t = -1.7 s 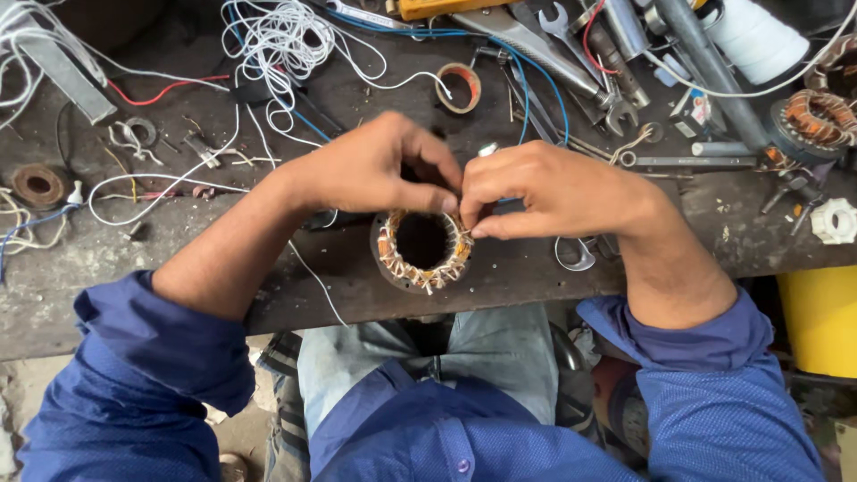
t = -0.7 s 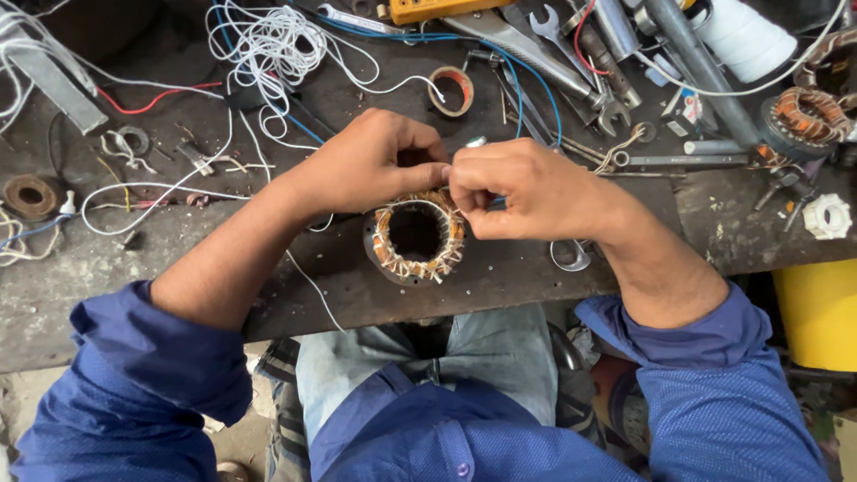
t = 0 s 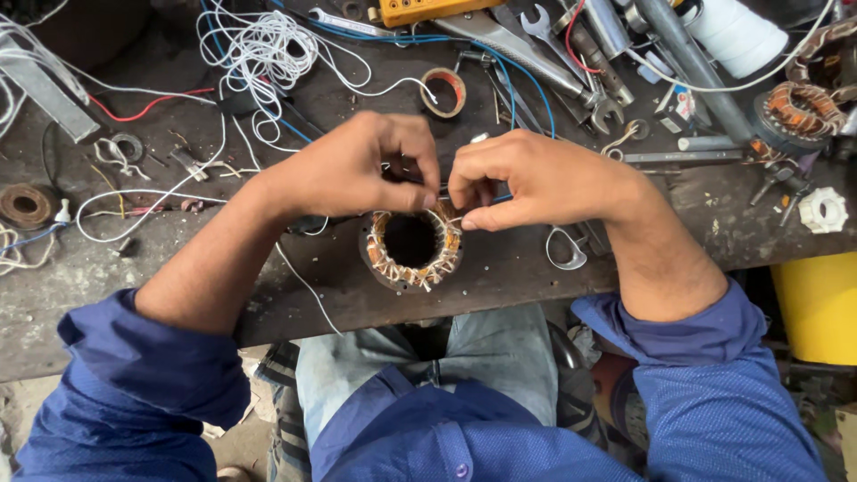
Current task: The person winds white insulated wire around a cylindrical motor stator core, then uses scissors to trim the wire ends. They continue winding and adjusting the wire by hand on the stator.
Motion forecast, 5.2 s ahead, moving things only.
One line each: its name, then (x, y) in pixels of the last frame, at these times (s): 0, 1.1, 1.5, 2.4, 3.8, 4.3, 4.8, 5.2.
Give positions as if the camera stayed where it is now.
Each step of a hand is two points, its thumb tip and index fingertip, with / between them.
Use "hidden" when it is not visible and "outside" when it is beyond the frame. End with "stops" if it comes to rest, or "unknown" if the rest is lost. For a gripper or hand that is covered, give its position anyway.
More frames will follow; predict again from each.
copper-wound motor stator with white lacing: (411, 245) (414, 247) (412, 247) (410, 245) (416, 213) (417, 226) (435, 218) (438, 220)
large metal scissors: (530, 125) (530, 125) (530, 125) (530, 125) (530, 125) (530, 125) (530, 125) (569, 191)
left hand: (427, 208)/(427, 193) (431, 217)/(436, 203) (428, 229)/(434, 199) (424, 223)/(449, 185) (444, 198)/(416, 173) (443, 231)/(439, 207) (461, 175)/(441, 164) (464, 168)/(441, 163)
right hand: (470, 228)/(469, 211) (471, 191)/(472, 167) (467, 221)/(459, 201) (466, 224)/(463, 213) (459, 118)/(464, 107) (459, 114)/(467, 106) (488, 91)/(497, 80) (582, 223)/(594, 183)

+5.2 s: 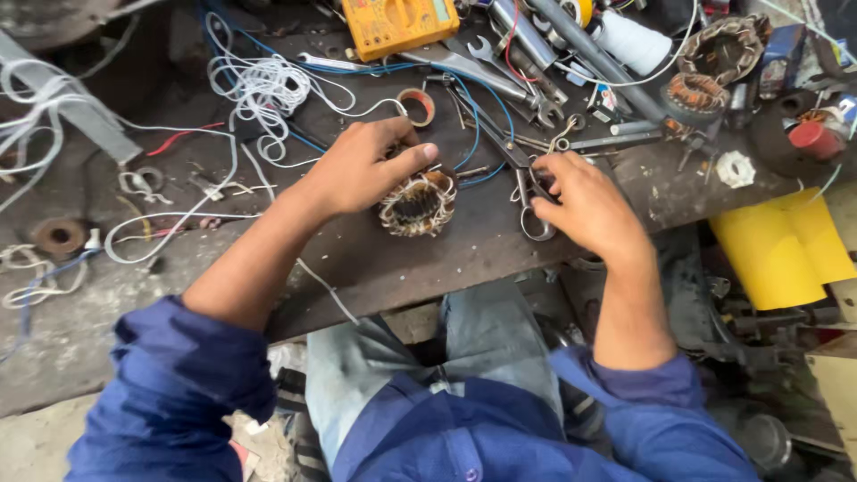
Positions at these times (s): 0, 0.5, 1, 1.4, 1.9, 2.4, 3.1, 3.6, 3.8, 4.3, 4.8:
copper-wound motor stator with white lacing: (418, 201) (423, 209) (398, 213) (400, 220) (401, 220) (399, 222) (400, 217) (414, 209) (412, 214) (413, 216) (399, 192)
large metal scissors: (516, 158) (524, 179) (553, 302) (510, 303) (498, 312) (500, 306) (479, 294) (482, 285) (482, 283) (494, 264) (563, 194)
left hand: (433, 152)/(414, 157) (440, 168)/(422, 158) (410, 176)/(427, 172) (416, 208)/(434, 190) (421, 211)/(436, 191) (426, 213)/(442, 191) (424, 189)/(438, 177) (424, 163)/(421, 161) (427, 163)/(394, 180) (435, 177)/(408, 167) (403, 135)/(375, 140)
right hand: (537, 197)/(539, 163) (542, 224)/(559, 203) (571, 339)/(547, 275) (573, 368)/(526, 316) (585, 375)/(519, 323) (604, 333)/(500, 309) (554, 347)/(488, 302) (490, 361)/(509, 298) (471, 360)/(510, 302) (505, 339)/(525, 278) (583, 253)/(597, 207)

